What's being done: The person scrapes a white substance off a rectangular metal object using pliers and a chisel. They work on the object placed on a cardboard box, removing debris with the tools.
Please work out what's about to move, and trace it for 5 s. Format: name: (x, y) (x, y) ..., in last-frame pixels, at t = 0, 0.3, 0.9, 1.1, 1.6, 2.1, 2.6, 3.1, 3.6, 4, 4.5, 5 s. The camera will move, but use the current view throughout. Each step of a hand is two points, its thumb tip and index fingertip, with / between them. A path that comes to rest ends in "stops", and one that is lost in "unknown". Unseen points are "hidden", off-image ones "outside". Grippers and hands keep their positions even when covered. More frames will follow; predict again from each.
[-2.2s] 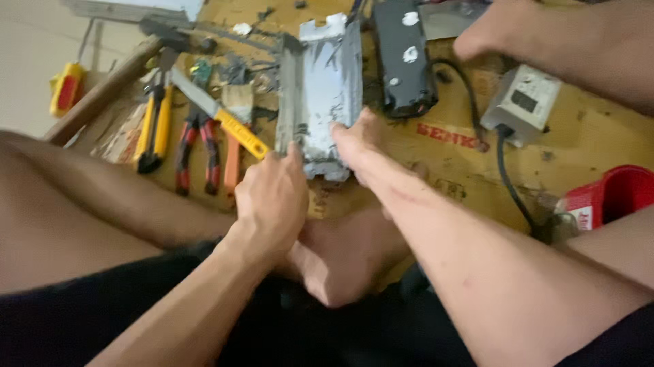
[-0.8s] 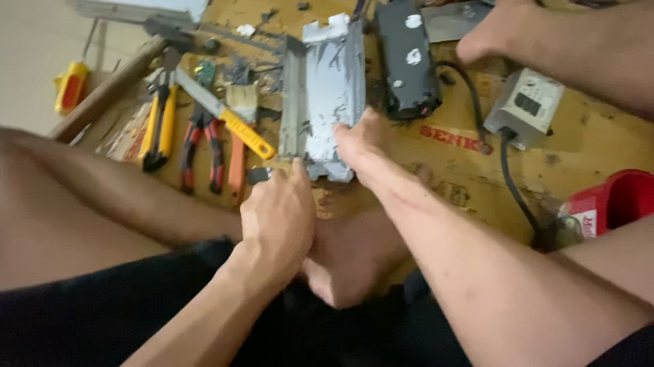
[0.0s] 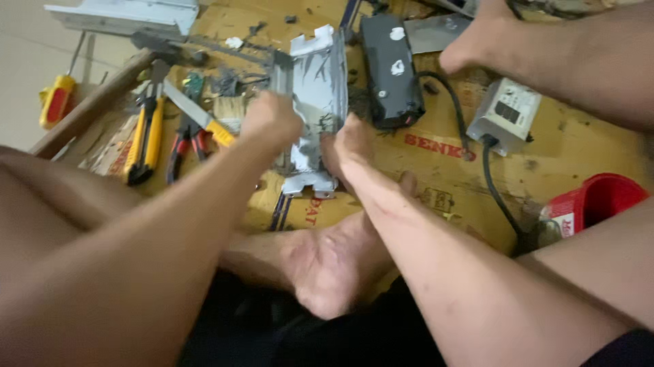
gray rectangular metal casing: (312, 107) (316, 106) (315, 96) (308, 103) (310, 108) (311, 111) (319, 112) (327, 114) stops
left hand: (287, 114)/(283, 119) (291, 126)/(288, 132) (293, 106)/(287, 117) (286, 109)/(276, 115) (280, 182)/(280, 190) (267, 187)/(277, 194) (279, 193)/(287, 200) (287, 201)/(287, 188) (283, 195)/(291, 179) (277, 199)/(285, 180) (287, 194)/(297, 196) (287, 195)/(298, 188)
right hand: (333, 135)/(342, 131) (332, 139)/(342, 135) (309, 133)/(334, 106) (308, 136)/(330, 111) (329, 143)/(344, 126) (331, 139)/(347, 128) (337, 143)/(354, 129) (343, 144)/(354, 134) stops

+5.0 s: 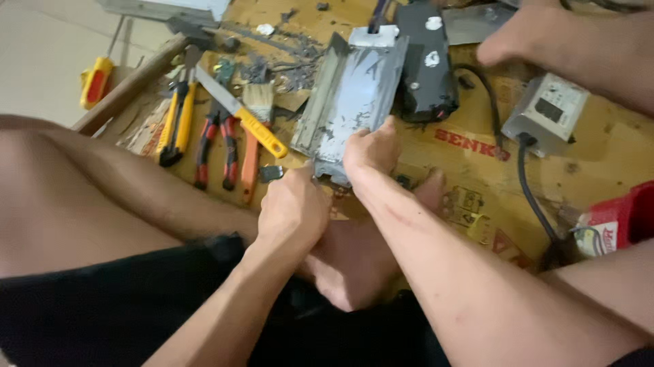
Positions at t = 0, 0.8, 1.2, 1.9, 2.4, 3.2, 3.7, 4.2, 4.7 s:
gray rectangular metal casing: (354, 103) (350, 104) (354, 97) (357, 90) (356, 95) (350, 101) (345, 103) (333, 98) (331, 97)
left hand: (310, 186)/(321, 180) (312, 181)/(318, 177) (312, 190)/(316, 193) (311, 181)/(314, 190) (303, 186)/(312, 187) (314, 180)/(324, 184) (306, 168)/(312, 158) (285, 178)/(300, 177) (275, 180)/(305, 172)
right hand: (371, 134)/(382, 123) (368, 136)/(381, 125) (368, 134)/(381, 122) (367, 128)/(392, 120) (367, 128)/(390, 121) (367, 129)/(386, 119) (363, 128)/(381, 116) (354, 123)/(375, 107) (351, 119)/(372, 104)

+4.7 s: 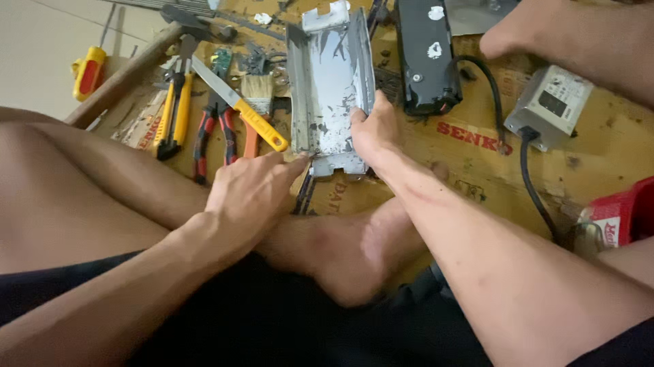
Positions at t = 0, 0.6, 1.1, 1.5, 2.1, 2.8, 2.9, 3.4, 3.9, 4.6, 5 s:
gray rectangular metal casing: (331, 89) (334, 87) (331, 90) (332, 90) (340, 90) (354, 78) (358, 80) (358, 76) stops
screwdriver with amber handle: hidden hidden hidden hidden (279, 161) (288, 195) stops
orange-handled paintbrush: (252, 128) (252, 128) (252, 128) (252, 128) (252, 128) (252, 128) (252, 128) (225, 84) (301, 88) (345, 150) (331, 128)
yellow-handled knife: (239, 104) (239, 104) (239, 104) (239, 104) (239, 104) (255, 90) (270, 93) (273, 84) (301, 69) stops
left hand: (274, 174)/(304, 166) (297, 181)/(311, 175) (278, 161)/(302, 165) (311, 173)/(320, 169) (281, 163)/(290, 159) (263, 153)/(247, 120) (263, 160)/(238, 131) (242, 102)/(226, 116) (308, 110)/(309, 124) (343, 148)/(336, 158) (333, 143)/(319, 149)
right hand: (351, 111)/(373, 97) (350, 112)/(374, 95) (356, 113)/(374, 100) (358, 113)/(375, 101) (362, 114)/(385, 102) (368, 125)/(381, 93) (378, 132)/(389, 94) (396, 118)/(404, 85) (401, 112)/(394, 72) stops

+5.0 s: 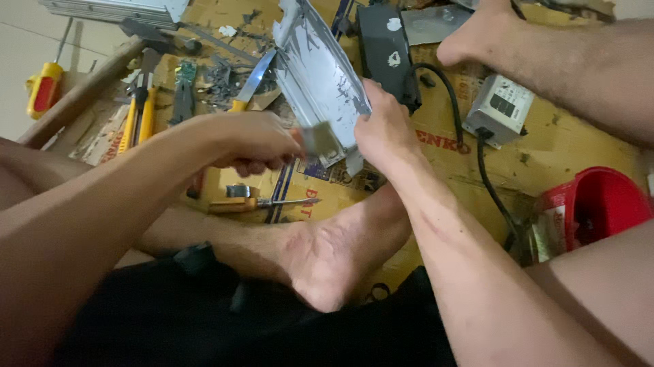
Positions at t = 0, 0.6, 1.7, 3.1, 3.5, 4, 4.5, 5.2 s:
gray rectangular metal casing: (323, 84) (322, 87) (321, 101) (325, 97) (315, 98) (312, 100) (301, 101) (282, 105)
screwdriver with amber handle: (260, 204) (260, 204) (260, 204) (260, 204) (260, 204) (271, 177) (281, 179) hidden
orange-handled paintbrush: (296, 137) hidden (276, 76) (204, 71) (212, 90) stops
left hand: (301, 151)/(287, 158) (265, 68)/(272, 79) (268, 94)/(273, 109) (205, 113)/(210, 65) (251, 155)/(243, 159) (262, 183)/(261, 187) (278, 179)/(282, 185) (283, 179)/(300, 184)
right hand: (363, 117)/(357, 80) (379, 118)/(353, 98) (366, 109)/(364, 113) (356, 135)/(364, 130) (328, 140)/(348, 132) (331, 134)/(348, 120) (323, 133)/(337, 128) (319, 130)/(333, 128)

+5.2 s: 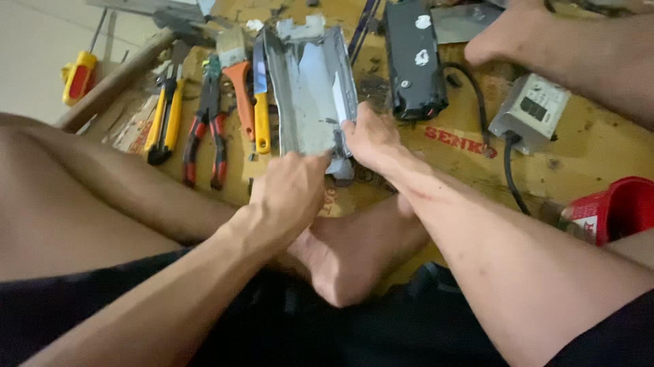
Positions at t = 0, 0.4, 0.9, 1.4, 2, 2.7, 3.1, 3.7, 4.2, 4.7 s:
gray rectangular metal casing: (310, 96) (313, 93) (315, 90) (316, 90) (318, 88) (318, 89) (320, 88) (319, 89) (314, 95) (319, 89)
left hand: (308, 170)/(324, 176) (308, 186)/(327, 178) (314, 183)/(327, 174) (312, 183)/(332, 165) (324, 159)/(333, 161) (331, 167)/(335, 169) (324, 157)/(329, 161) (320, 152)/(332, 157) (315, 153)/(325, 162) (329, 155)/(336, 154)

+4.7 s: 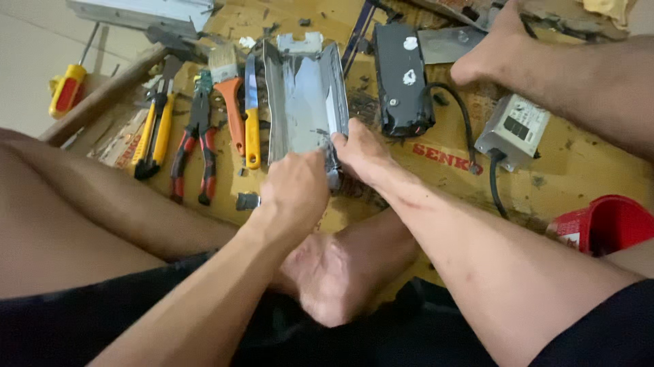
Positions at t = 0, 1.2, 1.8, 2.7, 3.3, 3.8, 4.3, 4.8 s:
left hand: (315, 175)/(322, 173) (311, 204)/(310, 178) (314, 195)/(312, 169) (307, 195)/(314, 173) (303, 178)/(311, 173) (308, 173)/(318, 162) (308, 178)/(314, 166) (303, 169)/(307, 182)
right hand: (331, 134)/(345, 138) (333, 150)/(343, 147) (333, 152)/(344, 153) (335, 148)/(345, 148) (331, 157)/(342, 158) (331, 151)/(343, 151) stops

